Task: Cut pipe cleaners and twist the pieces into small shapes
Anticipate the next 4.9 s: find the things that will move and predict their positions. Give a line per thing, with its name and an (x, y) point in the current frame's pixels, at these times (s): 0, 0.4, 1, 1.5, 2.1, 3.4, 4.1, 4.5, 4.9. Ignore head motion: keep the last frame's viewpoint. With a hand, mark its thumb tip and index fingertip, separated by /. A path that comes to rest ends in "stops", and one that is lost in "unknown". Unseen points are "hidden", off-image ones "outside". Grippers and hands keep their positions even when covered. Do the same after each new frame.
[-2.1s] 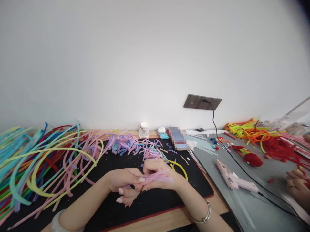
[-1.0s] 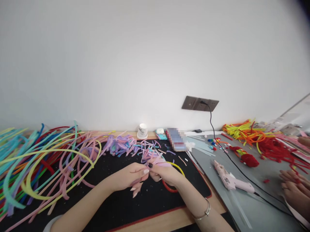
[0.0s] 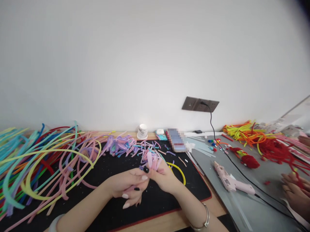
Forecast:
pink pipe cleaner petal: (153, 162) (151, 156) (134, 165) (133, 167) (137, 158) (139, 165) stops
red and yellow scissors: (175, 170) (175, 170) (168, 172) (179, 165) (171, 168) (162, 177) (158, 176) stops
left hand: (148, 177)/(138, 189) (148, 169)/(142, 179) (140, 155)/(141, 159) (142, 157)/(142, 162) (139, 154)/(140, 158) (143, 160)/(143, 169) (143, 159)/(140, 166) (142, 161)/(139, 165) (142, 163)/(139, 167)
right hand: (145, 170)/(154, 177) (146, 161)/(153, 167) (174, 177)/(172, 171) (175, 164)/(185, 169) (167, 169)/(171, 165) (158, 179)/(165, 185) (153, 173)/(161, 184) (154, 171)/(159, 184) (155, 170)/(159, 187)

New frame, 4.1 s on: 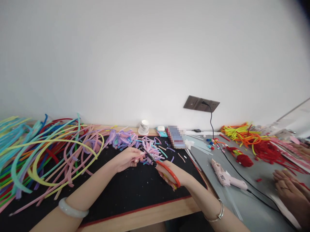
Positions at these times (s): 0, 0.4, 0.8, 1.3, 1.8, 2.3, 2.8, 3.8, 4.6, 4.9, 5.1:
pink pipe cleaner petal: (140, 157) (140, 157) (140, 157) (139, 156) (140, 152) (147, 154) (145, 151) (142, 151) (145, 154) stops
red and yellow scissors: (161, 168) (160, 168) (160, 169) (161, 166) (166, 158) (174, 158) stops
left hand: (146, 153)/(142, 159) (145, 154)/(142, 159) (145, 156)/(141, 160) (144, 151)/(143, 156) (142, 155)/(144, 151) (149, 159)/(149, 161) (144, 149)/(143, 154) (145, 153)/(144, 151) (146, 150)/(144, 160) stops
right hand: (155, 166)/(162, 177) (156, 164)/(160, 177) (157, 163)/(160, 179) (156, 163)/(162, 176) (164, 154)/(170, 157) (152, 156)/(151, 155) (150, 149)/(152, 151) (149, 153)/(148, 161) stops

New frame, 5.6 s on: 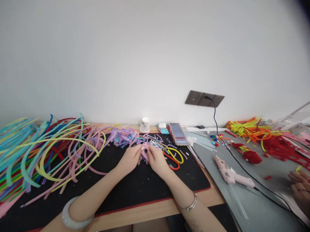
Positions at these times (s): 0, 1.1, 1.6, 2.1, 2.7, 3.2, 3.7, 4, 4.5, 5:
pink pipe cleaner petal: (144, 153) (146, 150) (150, 149) (147, 153) (146, 154) (146, 158) (144, 152) (139, 129) (115, 128) (114, 137)
left hand: (144, 148)/(143, 156) (142, 149)/(146, 147) (148, 155)/(144, 161) (150, 156)/(147, 167) (147, 151)/(148, 157) (148, 155)/(144, 156) (147, 154)/(145, 154) (143, 149)/(141, 155) (142, 154)/(141, 160) unknown
right hand: (148, 151)/(150, 156) (152, 149)/(151, 153) (150, 150)/(149, 147) (150, 151)/(153, 157) (152, 151)/(151, 153) (150, 152)/(149, 152) (148, 148)/(147, 147) (146, 129)/(145, 134) (124, 129)/(124, 131) (123, 134)/(123, 137)

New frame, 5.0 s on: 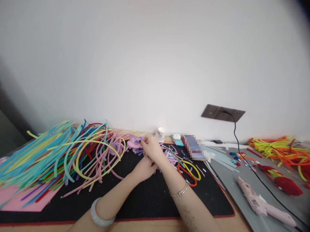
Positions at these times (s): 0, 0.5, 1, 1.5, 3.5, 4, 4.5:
curved pale yellow pipe cleaner: (90, 142) (90, 142) (90, 142) (97, 135) (105, 121) (119, 140) (119, 140)
right hand: (143, 142)/(143, 145) (149, 134)/(148, 141) (165, 128)/(163, 134) (170, 127)/(169, 132) stops

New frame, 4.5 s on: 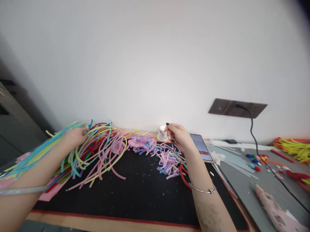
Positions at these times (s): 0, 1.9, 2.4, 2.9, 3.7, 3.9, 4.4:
pair of mint green pipe cleaners: hidden hidden (82, 113) (104, 116) (144, 141) (146, 141) (145, 144)
right hand: (168, 126)/(167, 132) (170, 125)/(169, 131) (171, 125)/(170, 131) (160, 129)/(157, 134) (161, 127)/(156, 129) (160, 127)/(157, 128) (159, 128)/(157, 137)

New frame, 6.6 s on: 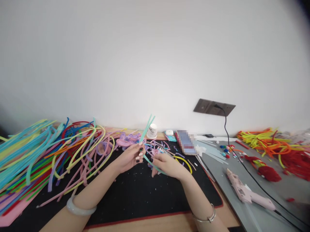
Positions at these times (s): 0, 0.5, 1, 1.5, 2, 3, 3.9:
pair of mint green pipe cleaners: (144, 155) (142, 155) (150, 163) (157, 155) (159, 157) (164, 161) (165, 172)
left hand: (143, 144)/(143, 149) (141, 142)/(140, 148) (148, 149)/(148, 157) (156, 158)/(155, 165) (157, 164)/(151, 170) (158, 163)/(161, 157) (164, 173)/(160, 185)

